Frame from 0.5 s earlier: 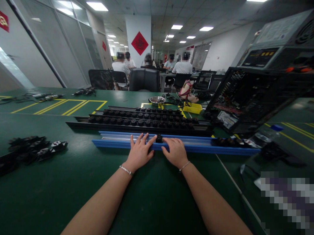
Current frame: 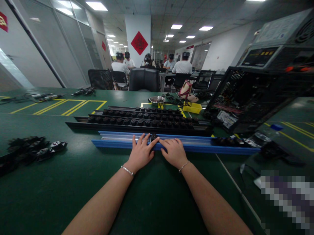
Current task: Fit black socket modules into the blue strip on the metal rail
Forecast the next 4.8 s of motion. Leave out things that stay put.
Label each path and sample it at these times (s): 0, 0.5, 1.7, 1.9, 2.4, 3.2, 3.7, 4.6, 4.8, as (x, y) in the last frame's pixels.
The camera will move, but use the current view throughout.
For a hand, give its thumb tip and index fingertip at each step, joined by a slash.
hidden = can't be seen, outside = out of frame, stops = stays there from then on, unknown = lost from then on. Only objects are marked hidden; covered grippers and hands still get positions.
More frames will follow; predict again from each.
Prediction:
black socket module: (154, 138) (153, 138) (150, 137) (149, 137) (148, 136) (142, 136) (140, 137) (136, 136) (136, 135)
left hand: (153, 151)/(158, 138) (154, 152)/(160, 138) (154, 148)/(156, 136) (154, 148)/(155, 137) (154, 147)/(154, 136) (148, 143)/(149, 136) (146, 143)/(146, 136) (141, 141)/(142, 135) (140, 141)/(142, 135)

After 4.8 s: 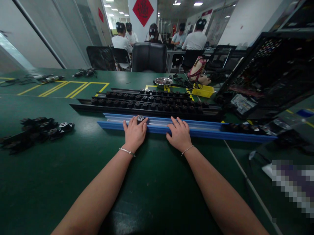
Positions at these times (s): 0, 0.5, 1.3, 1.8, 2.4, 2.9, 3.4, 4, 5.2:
black socket module: (141, 118) (137, 118) (130, 118) (129, 118) (124, 118) (120, 118) (119, 117) (115, 117) (105, 116)
left hand: (145, 124)/(147, 119) (142, 123)/(144, 118) (135, 123)/(138, 118) (134, 122)/(136, 118) (129, 121)/(131, 118) (125, 121)/(128, 117) (123, 121)/(126, 117) (120, 120)/(123, 116) (110, 119)/(113, 116)

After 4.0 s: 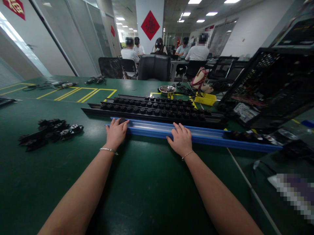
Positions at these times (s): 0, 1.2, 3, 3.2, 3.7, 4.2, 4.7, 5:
black socket module: (122, 121) (113, 120) (68, 132) (65, 132) (67, 132) hidden hidden hidden
left hand: (126, 124)/(128, 121) (116, 123)/(119, 120) (73, 135)/(74, 132) (74, 133)/(74, 131) (145, 129)/(144, 121) stops
right hand: (168, 136)/(171, 134) (168, 137)/(170, 133) (168, 137)/(170, 134) (168, 136)/(170, 133) (179, 130)/(180, 126) (227, 133)/(237, 129) (225, 133)/(234, 127) (222, 132)/(235, 125)

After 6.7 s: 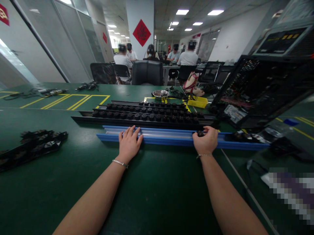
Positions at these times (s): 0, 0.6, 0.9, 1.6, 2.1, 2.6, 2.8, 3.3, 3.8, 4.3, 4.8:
black socket module: (201, 134) (197, 134) (196, 134) (193, 134) (190, 134) (189, 134) (188, 134) (186, 134) (181, 134) (178, 134) (174, 134)
right hand: (198, 134)/(203, 128) (194, 134)/(199, 128) (193, 134)/(198, 129) (189, 133)/(193, 129) (186, 133)/(191, 130) (185, 133)/(189, 131) (184, 133)/(188, 132) (182, 133)/(185, 134) (178, 133)/(182, 133) (186, 132)/(182, 135) (181, 134)/(177, 137)

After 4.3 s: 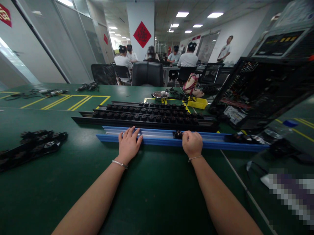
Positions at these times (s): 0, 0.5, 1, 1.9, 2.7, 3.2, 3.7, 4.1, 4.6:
black socket module: (178, 134) (174, 135) (171, 134) (165, 134) (159, 133) (156, 133) (155, 133) stops
right hand: (185, 133)/(182, 136) (181, 135)/(177, 137) (177, 137)/(174, 138) (173, 139)/(168, 138) (167, 143)/(162, 136) (165, 144)/(160, 136) (165, 145)/(159, 136) (165, 145)/(160, 136) (165, 143)/(164, 139)

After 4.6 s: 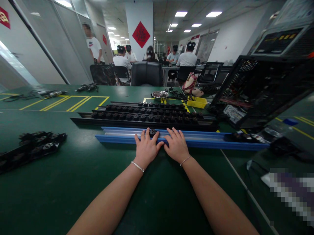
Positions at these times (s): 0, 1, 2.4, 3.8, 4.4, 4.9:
black socket module: (152, 133) (144, 132) (135, 131) (123, 130) (118, 130) (113, 130)
left hand: (162, 143)/(158, 132) (151, 137)/(151, 132) (140, 133)/(141, 131) (127, 131)/(130, 130) (121, 130)/(123, 130) (116, 129)/(119, 129)

